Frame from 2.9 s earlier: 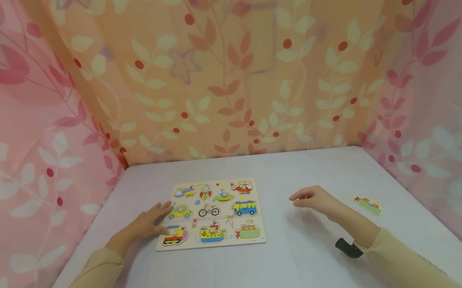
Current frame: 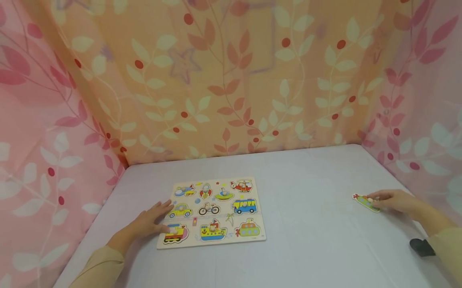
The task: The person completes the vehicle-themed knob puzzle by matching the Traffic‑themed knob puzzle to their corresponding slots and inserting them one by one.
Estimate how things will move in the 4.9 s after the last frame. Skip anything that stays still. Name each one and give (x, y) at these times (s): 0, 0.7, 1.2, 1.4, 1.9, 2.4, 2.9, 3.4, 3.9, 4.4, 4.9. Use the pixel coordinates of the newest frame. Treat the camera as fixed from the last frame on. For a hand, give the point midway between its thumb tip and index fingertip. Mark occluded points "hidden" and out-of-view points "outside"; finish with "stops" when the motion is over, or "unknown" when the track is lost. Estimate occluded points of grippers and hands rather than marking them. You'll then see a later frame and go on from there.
green submarine puzzle piece: (367, 203) (356, 200) (347, 198) (344, 197) (323, 196) (305, 199) (293, 202) (282, 208) (273, 216) (265, 221) (255, 227)

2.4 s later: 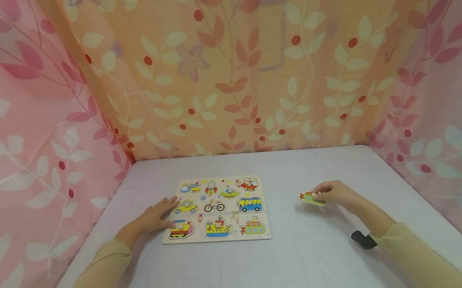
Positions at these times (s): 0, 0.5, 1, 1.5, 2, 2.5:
green submarine puzzle piece: (312, 199) (299, 201) (289, 208) (279, 215) (271, 220) (261, 225)
right hand: (312, 198) (299, 200) (288, 207) (278, 214) (269, 218) (260, 223)

